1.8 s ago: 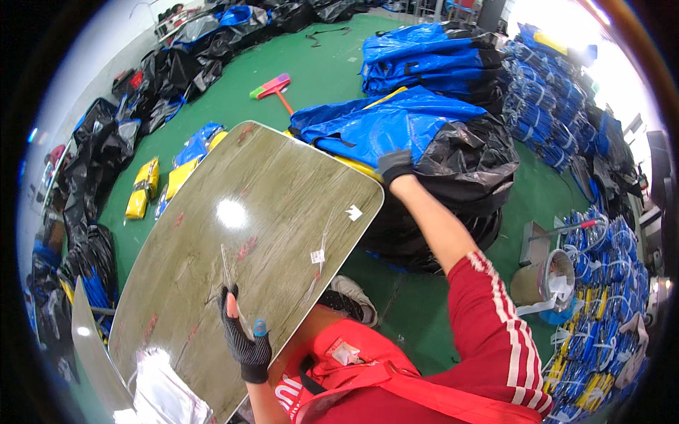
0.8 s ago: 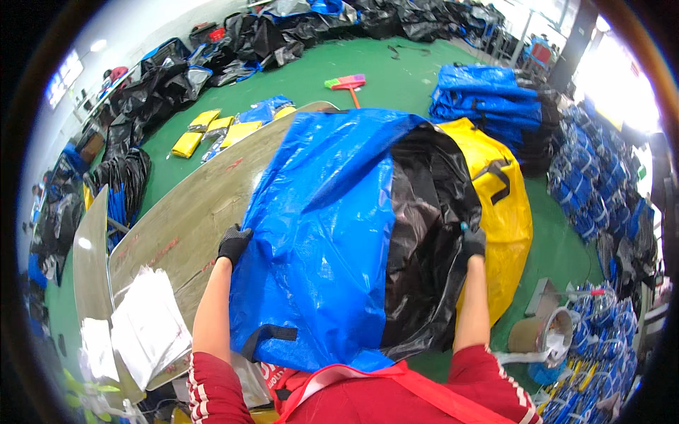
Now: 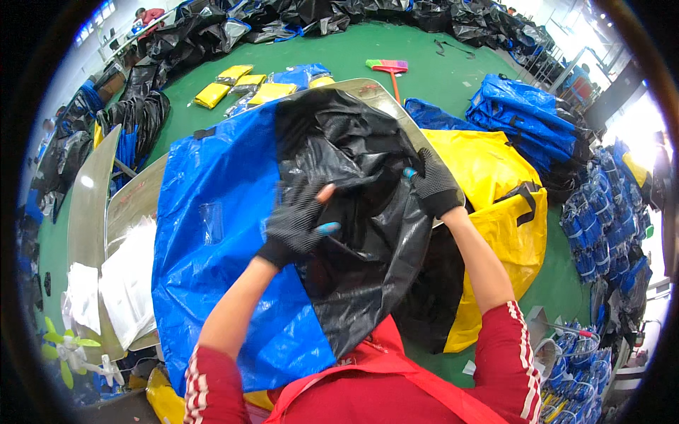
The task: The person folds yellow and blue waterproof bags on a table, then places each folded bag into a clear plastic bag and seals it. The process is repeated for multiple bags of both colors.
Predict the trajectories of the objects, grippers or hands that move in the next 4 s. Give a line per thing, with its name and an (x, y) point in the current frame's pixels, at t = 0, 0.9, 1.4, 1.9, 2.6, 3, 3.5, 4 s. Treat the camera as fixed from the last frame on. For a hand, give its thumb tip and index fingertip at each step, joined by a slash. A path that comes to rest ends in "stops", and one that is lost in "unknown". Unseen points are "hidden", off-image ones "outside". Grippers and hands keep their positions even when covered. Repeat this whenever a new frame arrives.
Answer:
blue and black waterproof bag: (286, 233) (289, 211) (286, 217) (305, 245) (297, 246) (317, 246) (304, 232) (302, 226)
left hand: (330, 229)/(326, 191) (173, 173)/(163, 173) (329, 196)/(327, 161) (140, 206)/(136, 200) (239, 204)/(230, 187) (303, 225)/(303, 193) (218, 283)/(233, 265) (198, 295)/(192, 289)
right hand: (418, 165)/(425, 154) (361, 180)/(366, 151) (311, 92)/(320, 77) (354, 206)/(341, 205) (368, 196)/(361, 169) (407, 297)/(385, 268) (372, 202)/(374, 201) (387, 211)/(392, 199)

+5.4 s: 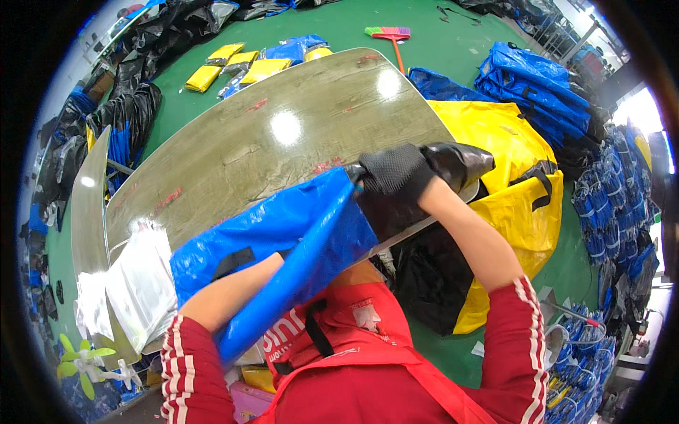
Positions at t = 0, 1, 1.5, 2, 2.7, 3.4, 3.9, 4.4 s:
blue and black waterproof bag: (318, 228) (319, 225) (333, 216) (316, 220) (275, 235) (274, 244) (339, 210) (342, 206)
left hand: (337, 264)/(353, 238) (243, 254)/(219, 231) (379, 228)/(364, 180) (402, 209)/(392, 173) (316, 226)/(312, 194) (192, 279)/(199, 272) (336, 218)/(329, 163) (364, 199)/(375, 170)
right hand: (357, 196)/(367, 176) (361, 171)/(374, 160) (428, 163)/(432, 138) (400, 188)/(411, 169) (322, 209)/(335, 176) (252, 259)/(245, 230) (297, 246)/(285, 227) (341, 278)/(335, 248)

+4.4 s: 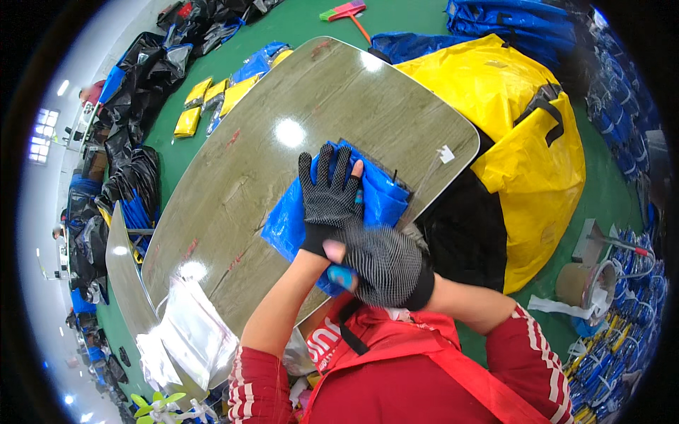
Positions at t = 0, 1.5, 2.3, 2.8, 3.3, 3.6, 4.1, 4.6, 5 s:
blue and black waterproof bag: (337, 210) (324, 222) (310, 322) (324, 316) (328, 318) (328, 321) (335, 321) (355, 306) (355, 306)
clear plastic bag: hidden (193, 331) (229, 275) (246, 237) (262, 235) (266, 233) (284, 237) (298, 228) (299, 231)
left hand: (358, 195)/(359, 162) (199, 312)/(199, 311) (266, 307)/(266, 304) (288, 315)/(268, 297) (272, 300)/(249, 282) (278, 297)/(249, 282) (307, 323)/(298, 305) (296, 312)/(287, 307) (286, 307)/(283, 300)
right hand: (354, 284)/(340, 255) (354, 217)/(351, 203) (328, 278)/(323, 254) (329, 246)/(334, 241) (339, 255)/(353, 248) (354, 259)/(352, 252) (350, 302)/(350, 274) (385, 287)/(396, 285) (390, 258)/(402, 251)

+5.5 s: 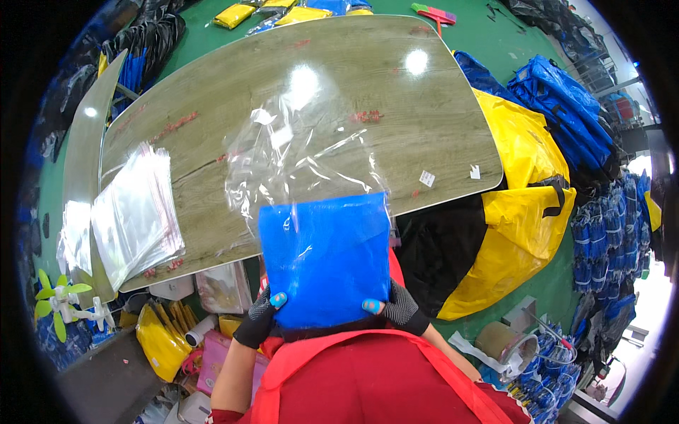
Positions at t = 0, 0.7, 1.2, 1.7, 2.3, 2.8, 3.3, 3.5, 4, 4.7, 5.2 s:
blue and black waterproof bag: (326, 265) (317, 263) (334, 252) (339, 258) (336, 259) (337, 264) (321, 271) (329, 268) (329, 269) (329, 271) (318, 274)
clear plastic bag: (308, 180) (326, 184) (350, 182) (341, 201) (333, 210) (338, 207) (327, 224) (329, 215) (320, 219) (327, 224) (317, 244)
left hand: (287, 286)/(289, 269) (283, 219)/(278, 206) (309, 294)/(281, 269) (299, 265)/(300, 250) (284, 267)/(287, 238) (297, 295)/(293, 265) (277, 284)/(278, 245) (281, 280)/(280, 256) (275, 287)/(273, 277) (296, 284)/(295, 252) (259, 274)/(256, 271)
right hand: (360, 296)/(363, 269) (348, 277)/(356, 251) (360, 303)/(377, 255) (376, 269)/(373, 236) (378, 281)/(376, 250) (373, 307)/(370, 282) (366, 289)/(356, 265) (382, 266)/(368, 251) (380, 272)/(376, 277) (371, 262)/(361, 234) (362, 265)/(359, 246)

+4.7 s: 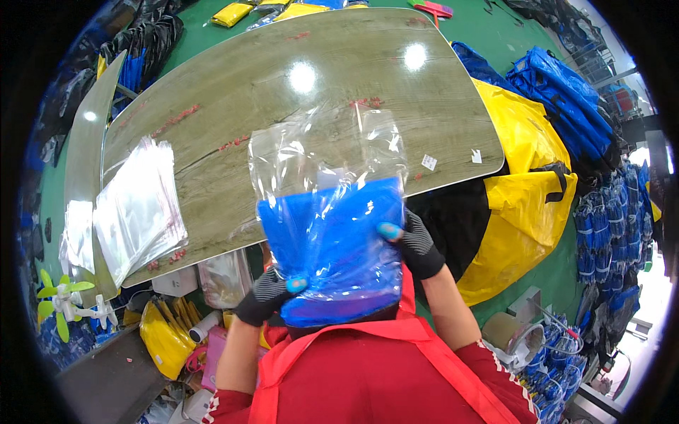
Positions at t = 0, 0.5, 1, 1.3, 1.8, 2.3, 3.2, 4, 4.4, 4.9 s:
blue and black waterproof bag: (334, 254) (323, 258) (324, 256) (316, 255) (336, 241) (344, 249) (334, 235) (317, 215) (334, 227) (328, 231)
clear plastic bag: (331, 207) (321, 229) (318, 234) (314, 233) (335, 224) (344, 230) (337, 253) (317, 223) (334, 229) (329, 227)
left hand: (301, 268)/(299, 238) (263, 260)/(260, 258) (286, 262)/(284, 240) (285, 291)/(281, 259) (304, 270)/(301, 260) (305, 307)/(301, 292) (258, 179)/(247, 146) (286, 163)/(265, 149) (283, 175)/(267, 170) (284, 168)/(282, 175)
right hand: (376, 242)/(365, 218) (368, 248)/(364, 230) (358, 244)/(355, 223) (354, 282)/(353, 256) (363, 276)/(368, 252) (368, 298)/(368, 279) (376, 146)/(366, 134) (324, 148)/(342, 139) (254, 107)/(266, 113) (270, 73)/(263, 79)

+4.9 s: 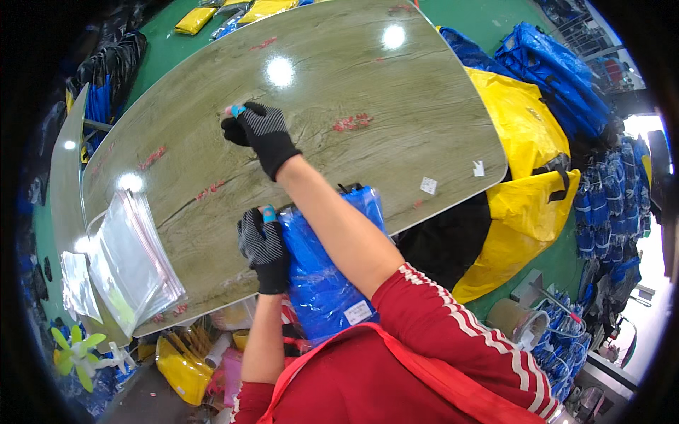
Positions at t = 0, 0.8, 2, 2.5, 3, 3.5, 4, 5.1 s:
blue and black waterproof bag: (327, 270) (340, 292) (311, 327) (307, 280) (157, 207) (308, 291) stops
clear plastic bag: (327, 270) (339, 286) (309, 316) (300, 257) (144, 187) (291, 256) (304, 266) (308, 289)
left hand: (269, 209)/(269, 215) (249, 233)/(253, 227) (228, 255)/(160, 190) (136, 208)/(176, 199) (61, 238)/(50, 196) (87, 226)/(129, 219) (193, 196)/(224, 183) (230, 311)/(238, 299)
right hand: (234, 104)/(227, 112) (369, 185)/(369, 182) (303, 167)/(287, 137) (419, 96)/(297, 67) (470, 29)/outside (411, 80)/(389, 76) (235, 199)/(229, 194) (392, 255)/(364, 259)

